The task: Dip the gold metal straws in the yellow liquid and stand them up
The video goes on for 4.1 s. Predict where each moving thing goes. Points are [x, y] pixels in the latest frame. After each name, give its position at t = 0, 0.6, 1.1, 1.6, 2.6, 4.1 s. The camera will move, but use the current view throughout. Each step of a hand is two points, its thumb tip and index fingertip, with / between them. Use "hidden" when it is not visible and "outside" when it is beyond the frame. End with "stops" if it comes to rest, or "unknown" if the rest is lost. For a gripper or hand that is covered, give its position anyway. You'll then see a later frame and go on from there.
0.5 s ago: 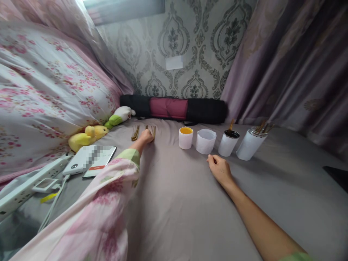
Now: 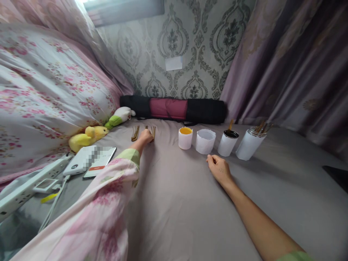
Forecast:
gold metal straw: hidden [152, 134] [153, 134] [154, 135] [165, 138] [184, 131]

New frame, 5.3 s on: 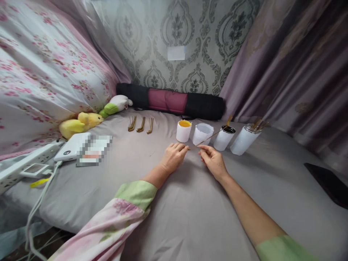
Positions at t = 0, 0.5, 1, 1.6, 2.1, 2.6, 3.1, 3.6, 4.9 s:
gold metal straw: [208, 138] [209, 145] [209, 147] [208, 148] [211, 147] [211, 147] [211, 147] [211, 148] [208, 151]
left hand: [187, 152]/[189, 148] [188, 153]/[190, 150] [188, 154]/[190, 151] [187, 153]/[191, 153] [188, 151]/[189, 151] [191, 150]/[191, 152] [194, 153]/[195, 155] [196, 154]/[197, 157] [193, 156]/[195, 156]
right hand: [201, 150]/[199, 147] [201, 149]/[199, 146] [203, 148]/[200, 148] [204, 148]/[200, 148] [205, 148]/[203, 148] [206, 147]/[204, 148] [208, 147]/[205, 149] [208, 147]/[205, 149] [216, 145]/[212, 147]

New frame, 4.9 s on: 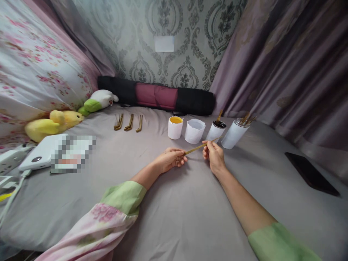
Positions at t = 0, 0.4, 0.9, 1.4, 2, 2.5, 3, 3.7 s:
gold metal straw: [200, 147] [200, 148] [201, 148] [201, 147] [208, 140] [226, 129] [240, 120] hidden
left hand: [186, 153]/[187, 153] [185, 153]/[187, 153] [185, 152]/[186, 153] [184, 151]/[185, 152] [180, 151]/[182, 150] [178, 148]/[180, 147] stops
right hand: [208, 141]/[204, 143] [216, 139]/[211, 141] [223, 139]/[218, 142] [221, 138]/[219, 141] [230, 125]/[227, 130] [254, 111]/[248, 116] [275, 99]/[267, 104] unknown

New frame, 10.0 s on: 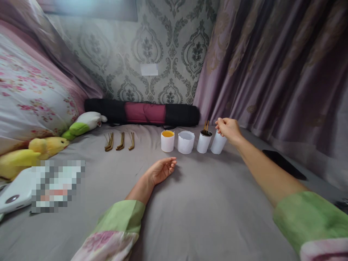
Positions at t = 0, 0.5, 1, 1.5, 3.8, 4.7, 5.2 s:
left hand: [173, 160]/[175, 159] [173, 160]/[175, 159] [173, 159]/[175, 158] [173, 159]/[175, 158] [135, 147]/[135, 148] [131, 147]/[130, 145] [135, 146]/[132, 146]
right hand: [217, 118]/[215, 124] [206, 137]/[204, 143] [192, 150]/[190, 158] [191, 153]/[190, 160] stops

